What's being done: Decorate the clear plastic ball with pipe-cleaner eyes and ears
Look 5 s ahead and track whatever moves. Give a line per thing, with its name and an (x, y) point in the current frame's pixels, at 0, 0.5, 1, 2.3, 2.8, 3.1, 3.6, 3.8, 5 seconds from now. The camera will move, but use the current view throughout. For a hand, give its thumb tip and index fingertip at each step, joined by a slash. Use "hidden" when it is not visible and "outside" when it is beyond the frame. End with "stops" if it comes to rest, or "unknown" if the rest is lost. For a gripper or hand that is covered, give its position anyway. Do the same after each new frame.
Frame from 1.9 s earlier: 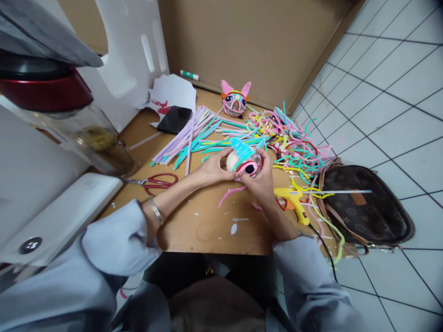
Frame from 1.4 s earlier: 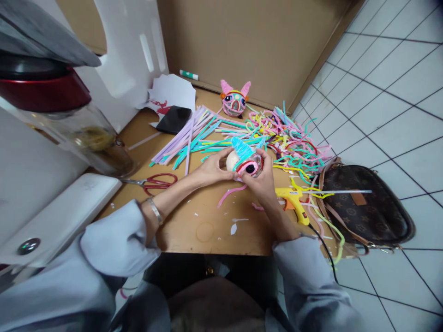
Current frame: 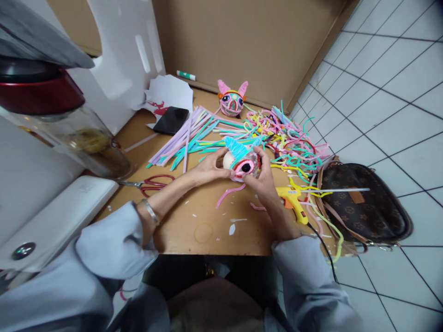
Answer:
clear plastic ball with turquoise ears: (241, 164) (241, 164) (241, 164) (238, 164) (237, 164) (234, 161) (230, 161) (230, 159) (231, 144)
pink pipe cleaner piece: (228, 192) (228, 192) (228, 192) (228, 192) (228, 192) (228, 192) (228, 192) (228, 192) (236, 162)
left hand: (237, 176)/(240, 153) (237, 175)/(235, 156) (238, 174)/(241, 153) (236, 166)/(240, 155) (235, 172)/(235, 158) (228, 166)/(228, 154) (219, 162)/(219, 151) (219, 152)/(213, 147) (243, 161)/(241, 166)
right hand: (240, 174)/(252, 147) (238, 174)/(251, 148) (239, 175)/(252, 148) (240, 171)/(253, 147) (245, 170)/(257, 149) (250, 169)/(259, 153) (245, 169)/(251, 154) (247, 171)/(245, 169) (237, 169)/(230, 175)

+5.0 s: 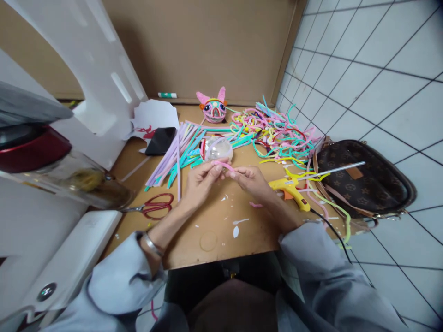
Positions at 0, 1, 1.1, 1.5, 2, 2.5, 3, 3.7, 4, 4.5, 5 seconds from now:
pink pipe cleaner piece: (223, 165) (229, 176) (228, 176) (226, 182) (226, 180) (227, 180) (232, 176) (229, 168) (231, 172) stops
left hand: (226, 164)/(229, 168) (232, 174)/(227, 179) (233, 175)/(227, 178) (238, 180)/(227, 179) (235, 176)/(225, 184) (236, 178)/(227, 185) (237, 176)/(231, 181) (227, 166)/(225, 168) (232, 170)/(227, 170) (232, 171)/(228, 170) (235, 174)/(229, 175)
right hand: (225, 172)/(222, 178) (229, 169)/(231, 170) (229, 171)/(231, 171) (227, 174)/(230, 177) (228, 173)/(226, 176) (232, 169)/(230, 168) (231, 169)/(231, 173) (230, 166)/(229, 169) (229, 168)/(232, 170) (229, 170)/(227, 171) (225, 172)/(232, 172)

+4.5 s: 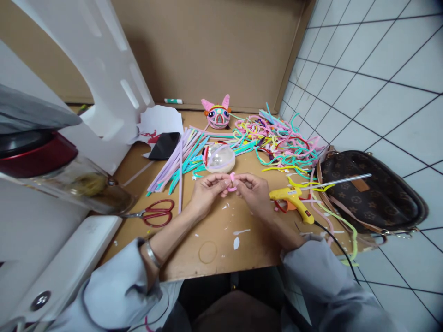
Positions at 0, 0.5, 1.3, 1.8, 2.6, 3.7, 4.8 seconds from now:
pink pipe cleaner piece: (232, 183) (234, 184) (231, 190) (218, 182) (221, 179) stops
yellow hot glue gun: (292, 198) (292, 198) (290, 197) (258, 146) (258, 157) (258, 158) (289, 185)
left hand: (235, 181)/(231, 180) (238, 184)/(232, 184) (239, 186)/(231, 191) (232, 175)/(224, 180) stops
right hand: (232, 180)/(230, 181) (229, 182)/(235, 181) (283, 201)/(296, 200) (252, 156)/(264, 154) (258, 165)/(264, 158) (262, 169)/(263, 161) (226, 180)/(227, 180)

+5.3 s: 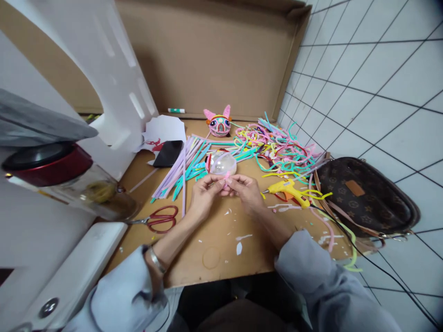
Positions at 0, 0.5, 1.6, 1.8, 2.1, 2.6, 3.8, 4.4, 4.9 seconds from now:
pink pipe cleaner piece: (226, 183) (227, 180) (227, 182) (227, 182) (227, 182) (227, 182) (228, 182) (233, 189) (234, 195)
left hand: (231, 181)/(226, 182) (229, 183)/(224, 180) (231, 183)/(225, 182) (231, 183)/(225, 183) (231, 183)/(225, 184) (230, 183)/(227, 182) (230, 184)/(230, 185) (235, 190)/(233, 194) (239, 195)/(235, 201)
right hand: (224, 180)/(226, 182) (226, 177)/(228, 180) (224, 179)/(226, 180) (224, 180)/(226, 180) (224, 180)/(227, 180) (223, 182)/(228, 182) (233, 175)/(233, 180) (235, 184)/(234, 187) (239, 190)/(238, 193)

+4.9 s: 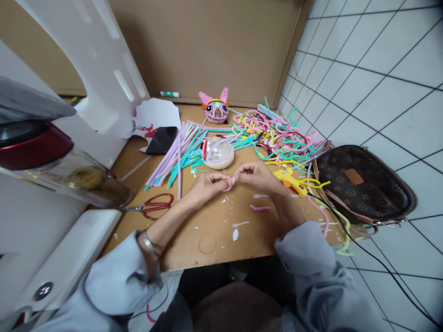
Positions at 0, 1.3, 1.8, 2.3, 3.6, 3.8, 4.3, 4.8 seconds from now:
clear plastic ball with turquoise ears: (218, 153) (218, 153) (218, 153) (221, 153) (223, 165) stops
pink pipe cleaner piece: (230, 183) (229, 178) (241, 155) (252, 145) (234, 155) (232, 157) (230, 160) (229, 161)
left hand: (236, 183)/(231, 189) (232, 175)/(226, 177) (214, 161)/(211, 165) (224, 149)/(214, 138) (218, 168)/(217, 159) (217, 169)/(218, 158) (216, 171)/(218, 159) (220, 169)/(220, 158)
right hand: (236, 178)/(235, 181) (238, 176)/(237, 178) (248, 158)/(252, 161) (257, 149)/(260, 154) (249, 154)/(244, 157) (246, 157)/(240, 161) (244, 160)/(237, 163) (242, 161)/(236, 164)

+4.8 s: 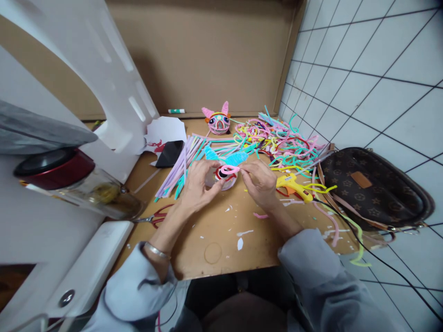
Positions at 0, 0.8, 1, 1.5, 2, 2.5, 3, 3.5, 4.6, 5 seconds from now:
left hand: (222, 179)/(221, 168) (222, 174)/(220, 177) (220, 173)/(218, 178) (216, 173)/(215, 178) (219, 175)/(219, 177) (217, 173)/(218, 175) (214, 171)/(216, 169) (220, 177)/(219, 172) (224, 180)/(227, 172) (224, 180)/(226, 173)
right hand: (242, 170)/(236, 173) (237, 172)/(232, 176) (237, 172)/(232, 175) (233, 173)/(236, 171) (232, 174)/(238, 173) (239, 173)/(245, 169) (237, 175)/(244, 173) (236, 176)/(242, 175) (236, 176)/(235, 173) (236, 176)/(239, 172)

